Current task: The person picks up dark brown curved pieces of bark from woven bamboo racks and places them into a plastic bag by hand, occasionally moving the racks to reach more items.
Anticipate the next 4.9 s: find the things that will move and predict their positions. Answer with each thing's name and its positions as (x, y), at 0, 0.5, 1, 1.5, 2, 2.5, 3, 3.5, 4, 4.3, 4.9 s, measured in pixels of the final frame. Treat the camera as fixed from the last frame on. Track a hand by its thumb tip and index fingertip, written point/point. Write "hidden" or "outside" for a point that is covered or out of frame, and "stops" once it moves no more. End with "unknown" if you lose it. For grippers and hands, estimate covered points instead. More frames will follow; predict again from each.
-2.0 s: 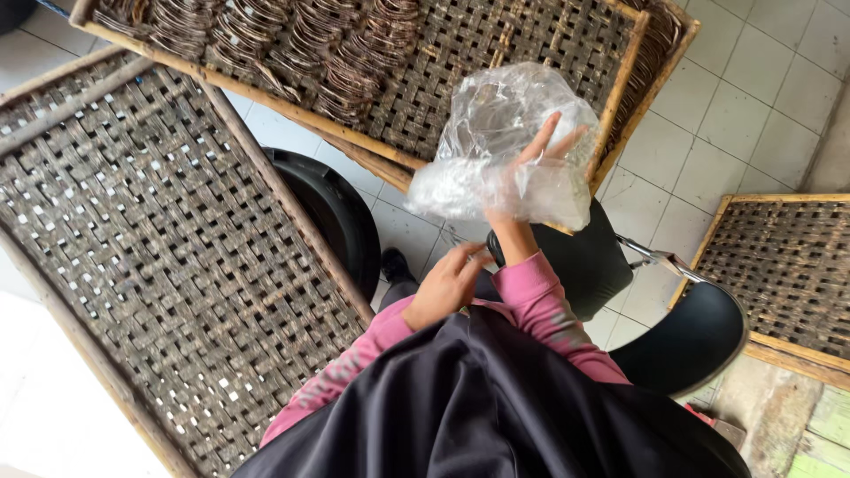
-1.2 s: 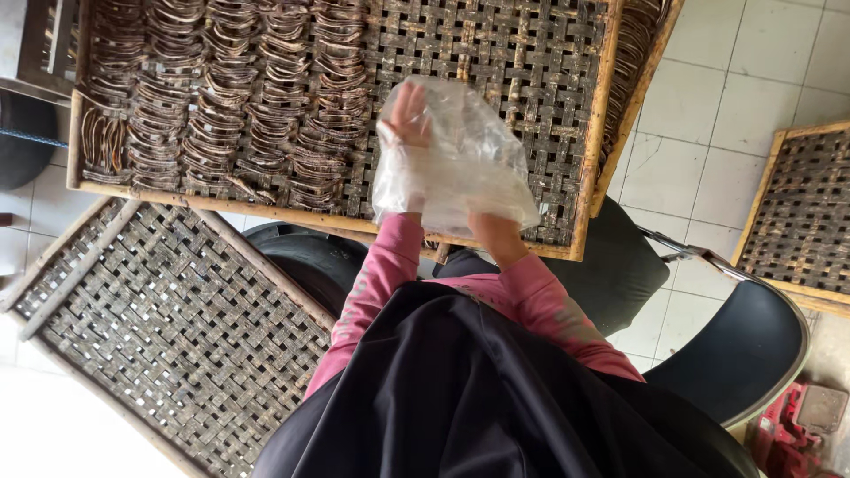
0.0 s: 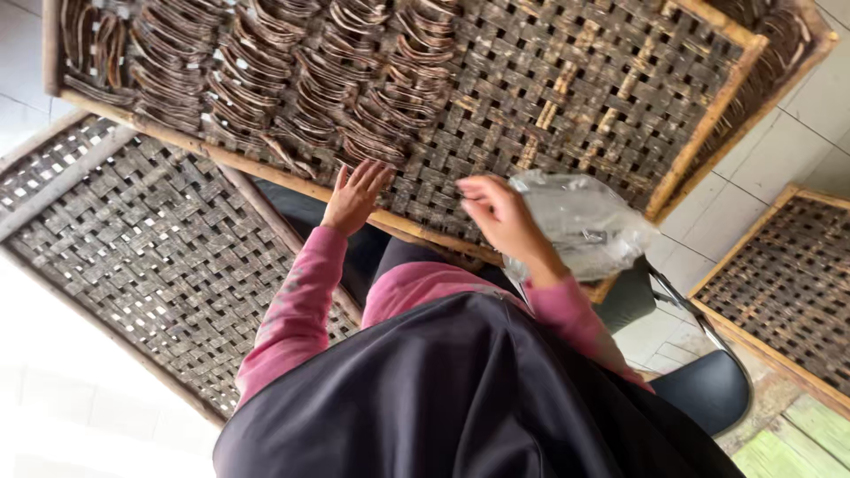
bunch of dark brown bark pieces: (379, 135) (379, 135) (389, 137) (389, 156) (392, 145) (408, 128) (409, 112) (419, 107) (429, 104) (506, 124) (630, 322)
bunch of dark brown bark pieces: (303, 133) (303, 133) (303, 133) (303, 133) (310, 137) (318, 117) (315, 115) (322, 109) (338, 89) (342, 85) (355, 74)
left hand: (380, 202)/(390, 164) (374, 193)/(387, 164) (375, 194)/(386, 176) (302, 163)/(266, 166) (311, 157)/(282, 132) (339, 132)/(282, 130) (326, 142)/(293, 131) (336, 137)/(308, 124) (349, 103)/(310, 106) (354, 90)/(315, 100) (338, 71)/(322, 82)
right hand: (470, 204)/(466, 184) (397, 149)/(389, 124) (384, 157)/(390, 123) (387, 162)/(385, 156) (397, 139)/(392, 126) (417, 126)/(413, 108) (421, 117)/(411, 95) (428, 113)/(416, 96) (426, 118)/(431, 100) (484, 133)/(499, 117) (619, 322)/(620, 299)

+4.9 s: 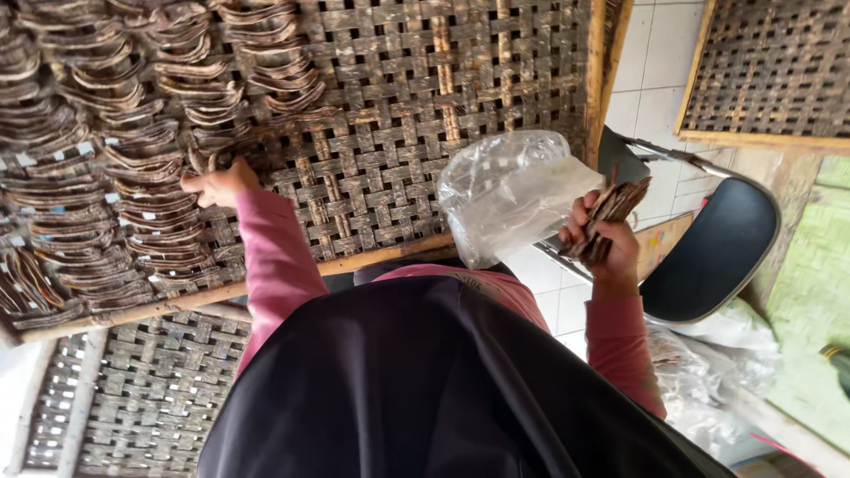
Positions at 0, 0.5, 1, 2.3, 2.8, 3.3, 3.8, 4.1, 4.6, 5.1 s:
clear plastic bag: (511, 194) (511, 194) (526, 158) (526, 183) (526, 183) (526, 183) (484, 148) (487, 121) (493, 147) (508, 158)
bunch of dark brown bark pieces: (606, 216) (513, 217) hidden hidden hidden hidden (473, 156) hidden hidden hidden
bunch of dark brown bark pieces: (219, 159) (297, 220) (462, 176) (477, 172) (549, 179) (554, 185) (497, 157) (472, 158) (443, 159) hidden
left hand: (203, 169)/(200, 186) (303, 221)/(301, 199) (466, 185)/(446, 143) (494, 186)/(467, 154) (560, 193)/(549, 151) (549, 206)/(549, 172) (445, 114)/(426, 96) (435, 100)/(429, 83) (436, 113)/(426, 97) (459, 142)/(437, 102)
right hand: (597, 221)/(586, 199) (515, 199)/(506, 200) (455, 147)/(456, 130) (516, 224)/(498, 167) (524, 205)/(512, 156) (552, 192)/(532, 145) (511, 188)/(495, 155) (431, 120)/(428, 112) (434, 147)/(421, 130) (451, 174)/(432, 149)

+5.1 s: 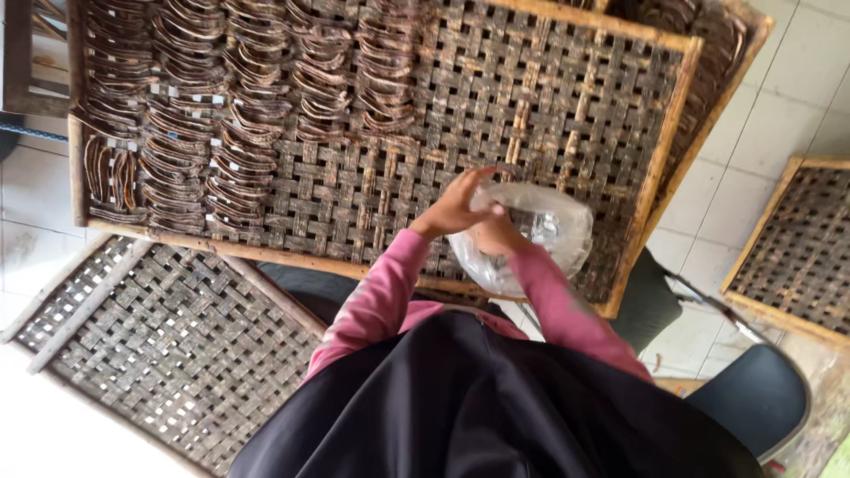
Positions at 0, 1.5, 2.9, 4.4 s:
clear plastic bag: (525, 236) (551, 232) stops
bunch of dark brown bark pieces: (389, 80) (417, 141) (424, 44) (408, 42)
bunch of dark brown bark pieces: (323, 85) (343, 138) (328, 51) outside
left hand: (487, 206)/(482, 168) (351, 151)/(363, 127) (340, 68)/(349, 34) (315, 14)/outside
right hand: (474, 235)/(467, 208) (416, 152)/(411, 147) (436, 61)/(421, 29) (413, 63)/(409, 8)

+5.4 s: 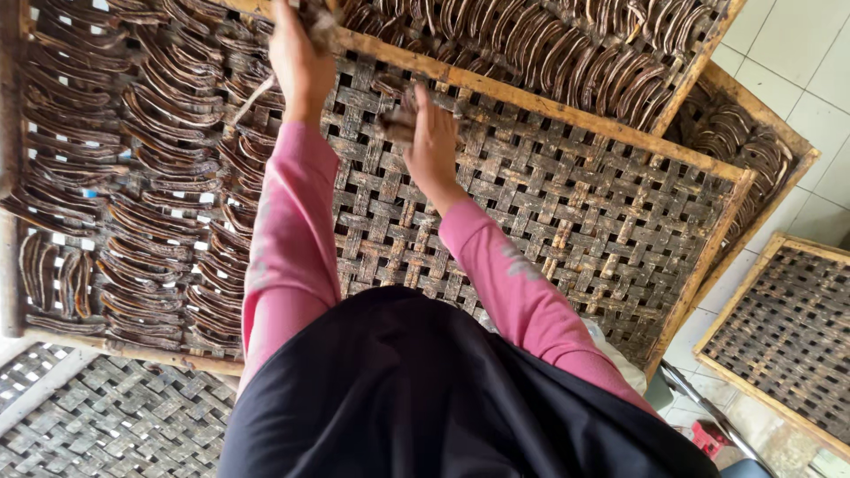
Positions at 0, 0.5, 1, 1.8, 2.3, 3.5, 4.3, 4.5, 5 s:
bunch of dark brown bark pieces: (409, 119) (394, 115) (397, 334) (393, 337) (426, 376) (495, 363) (510, 326) (512, 327) (556, 417)
bunch of dark brown bark pieces: (313, 24) (282, 277) (318, 325) (333, 462) (368, 440) hidden (506, 420) (535, 446) (528, 349)
left hand: (311, 35)/outside (238, 274)/(234, 244) (264, 326)/(264, 296) (298, 464)/(304, 433) (370, 435)/(354, 402) (521, 414)/(522, 401) (534, 428)/(544, 415) (542, 446)/(558, 432) (545, 360)/(545, 348)
right hand: (411, 129)/(412, 95) (398, 113)/(389, 91) (382, 354)/(372, 325) (392, 324)/(387, 307) (412, 373)/(411, 342) (509, 357)/(502, 344) (524, 336)/(519, 313) (531, 331)/(524, 310) (618, 413)/(616, 391)

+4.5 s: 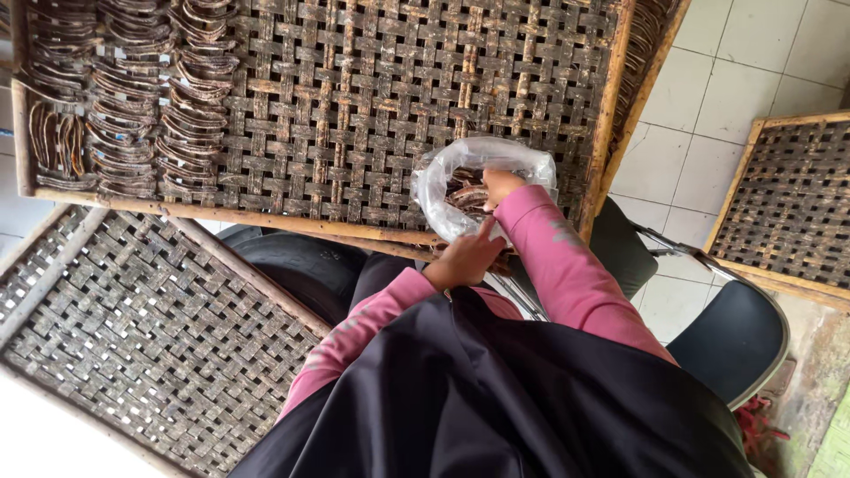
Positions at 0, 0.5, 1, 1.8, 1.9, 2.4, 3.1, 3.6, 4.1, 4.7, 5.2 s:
clear plastic bag: (481, 190) (481, 190) (481, 190) (481, 190) (481, 190) (481, 190) (481, 190) (481, 190) (481, 190) (481, 190) (485, 248)
woven bamboo rack with bark pieces: (325, 90) (325, 90) (325, 90) (325, 90) (325, 90) (325, 90) (315, 139) (339, 103) (373, 115) (350, 125) (389, 149)
bunch of dark brown bark pieces: (467, 191) (480, 202) (480, 202) (480, 202) (480, 202) (480, 202) (480, 202) (480, 202) (480, 202) (480, 202) (483, 243)
bunch of dark brown bark pieces: (481, 260) (477, 195) (484, 192) (483, 198) (489, 196) hidden hidden hidden hidden hidden hidden
left hand: (487, 260)/(499, 242) (494, 203)/(493, 193) (503, 194)/(509, 170) (493, 209)/(511, 187) (492, 204)/(509, 179) (398, 216)/(399, 190) (204, 240)/(187, 249) (236, 219)/(219, 238) (225, 226)/(217, 227) (222, 239)/(204, 264) (453, 270)/(425, 203)
right hand: (490, 200)/(484, 185) (541, 197)/(535, 176) (544, 240)/(546, 221) (555, 233)/(559, 214) (558, 229)/(564, 210) (435, 188)/(429, 170) (459, 243)/(469, 233) (643, 227)/(618, 244) (693, 243)/(653, 257) (616, 242)/(612, 251) (525, 251)/(561, 246)

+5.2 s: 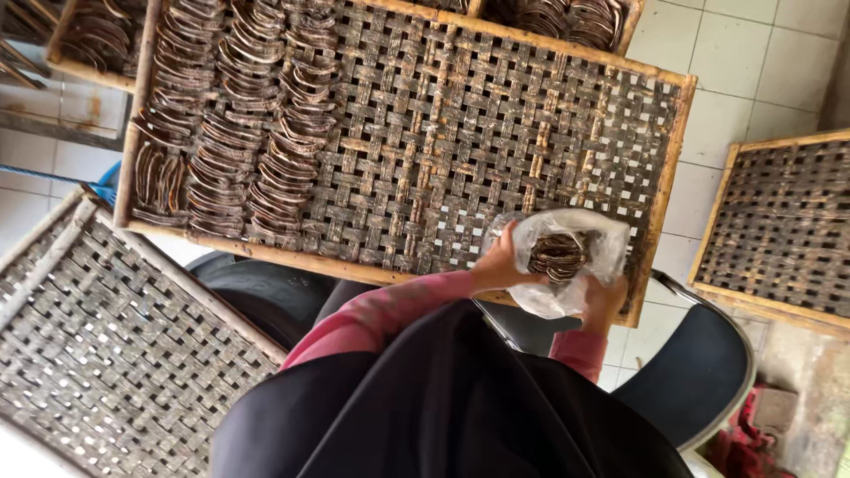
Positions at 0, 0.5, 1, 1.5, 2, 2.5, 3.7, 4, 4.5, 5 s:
clear plastic bag: (564, 260) (565, 230) (520, 226) stops
bunch of dark brown bark pieces: (558, 256) (554, 229) (511, 225) stops
bunch of dark brown bark pieces: (282, 202) (282, 202) (282, 202) (282, 202) (330, 234) (325, 253) (328, 273) (337, 248) (353, 172) (344, 188)
bunch of dark brown bark pieces: (218, 206) (218, 206) (218, 206) (218, 206) (285, 239) (277, 249) (279, 252) (280, 252) (278, 241) (268, 231)
left hand: (534, 280)/(505, 218) (495, 231)/(484, 189) (336, 244)/(336, 224) (268, 224)/(287, 190) (283, 224)/(295, 199) (273, 238)/(285, 215) (290, 267)/(295, 238) (289, 263)/(299, 244) (306, 265)/(300, 225) (296, 250)/(297, 223)
right hand: (587, 265)/(618, 261) (601, 249)/(618, 235) (533, 233)/(540, 225) (341, 238)/(341, 207) (339, 235)/(339, 224) (337, 257)/(331, 245) (346, 279)/(337, 271) (359, 251)/(352, 247) (359, 193)/(363, 155) (348, 208)/(357, 187)

